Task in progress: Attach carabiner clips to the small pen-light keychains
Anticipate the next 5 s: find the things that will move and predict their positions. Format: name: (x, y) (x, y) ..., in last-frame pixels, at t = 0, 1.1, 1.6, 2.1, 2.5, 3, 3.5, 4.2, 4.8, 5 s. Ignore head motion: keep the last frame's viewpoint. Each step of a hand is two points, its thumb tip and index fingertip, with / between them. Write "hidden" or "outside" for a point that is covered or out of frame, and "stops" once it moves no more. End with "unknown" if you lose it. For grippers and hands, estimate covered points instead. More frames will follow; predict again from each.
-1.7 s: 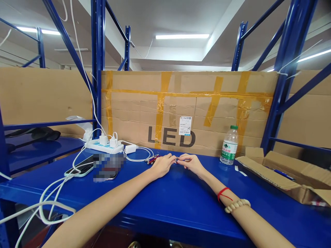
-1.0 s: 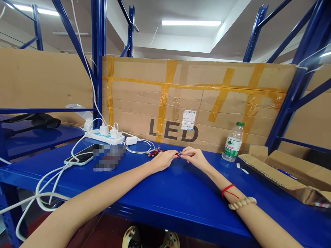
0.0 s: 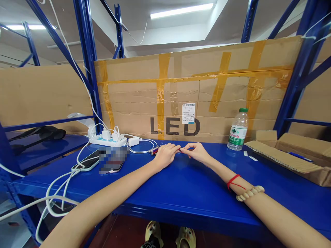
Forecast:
left hand: (179, 150)/(180, 148) (179, 150)/(180, 149) (179, 150)/(179, 148) (179, 151)/(179, 149) (179, 151)/(178, 151) (180, 152)/(181, 151) (181, 155)/(182, 155) stops
right hand: (179, 149)/(183, 152) (180, 149)/(183, 152) (180, 151)/(181, 153) (180, 150)/(181, 151) (180, 151)/(179, 150) (181, 152)/(180, 151) (181, 156)/(182, 156) (180, 157)/(184, 159) stops

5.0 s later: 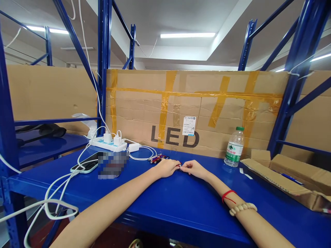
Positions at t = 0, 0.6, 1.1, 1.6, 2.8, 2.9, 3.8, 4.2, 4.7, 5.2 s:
right hand: (179, 168)/(182, 172) (179, 169)/(183, 173) (179, 169)/(183, 173) (179, 168)/(182, 173) (179, 163)/(178, 163) (179, 164)/(178, 163) (181, 162)/(182, 165) (180, 163)/(182, 166) (180, 162)/(183, 167) (182, 162)/(180, 159)

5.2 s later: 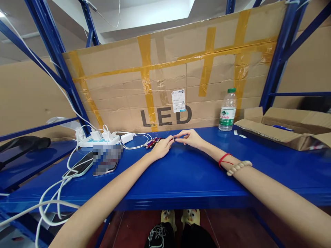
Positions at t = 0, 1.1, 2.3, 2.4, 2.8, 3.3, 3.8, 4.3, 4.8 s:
left hand: (173, 140)/(174, 144) (174, 141)/(176, 136) (175, 145)/(176, 144) (175, 144)/(176, 144) (175, 143)/(176, 142) (175, 144)/(178, 142) (175, 144)/(175, 144) (174, 143)/(174, 143) (174, 142)/(173, 142)
right hand: (175, 141)/(174, 138) (174, 140)/(174, 138) (175, 146)/(179, 145) (174, 145)/(179, 146) (174, 143)/(179, 145) (175, 143)/(180, 146) (174, 142)/(179, 147) (174, 143)/(177, 147) (173, 142)/(176, 146)

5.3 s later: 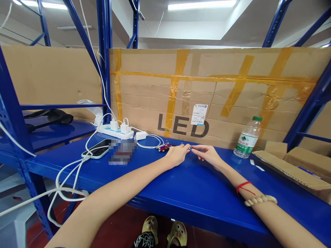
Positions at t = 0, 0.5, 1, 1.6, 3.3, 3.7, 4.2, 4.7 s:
left hand: (189, 150)/(189, 149) (190, 152)/(191, 153) (190, 154)/(191, 156) (190, 153)/(192, 152) (184, 149)/(188, 151) (182, 152)/(185, 150) (183, 146)/(185, 147) (188, 147)/(190, 149)
right hand: (191, 150)/(189, 148) (192, 153)/(191, 153) (193, 156)/(194, 156) (192, 152)/(194, 155) (156, 138)/(154, 127) (174, 140)/(173, 139) (183, 142)/(181, 142) (191, 143)/(189, 147)

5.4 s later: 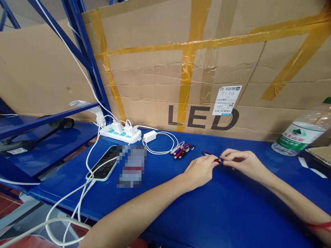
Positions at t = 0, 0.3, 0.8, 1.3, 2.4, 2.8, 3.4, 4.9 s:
right hand: (223, 162)/(225, 166) (220, 165)/(226, 169) (218, 162)/(223, 165) (218, 161)/(222, 164) (219, 163)/(222, 166) (222, 162)/(220, 163) (220, 163)/(221, 166) (220, 166)/(229, 172)

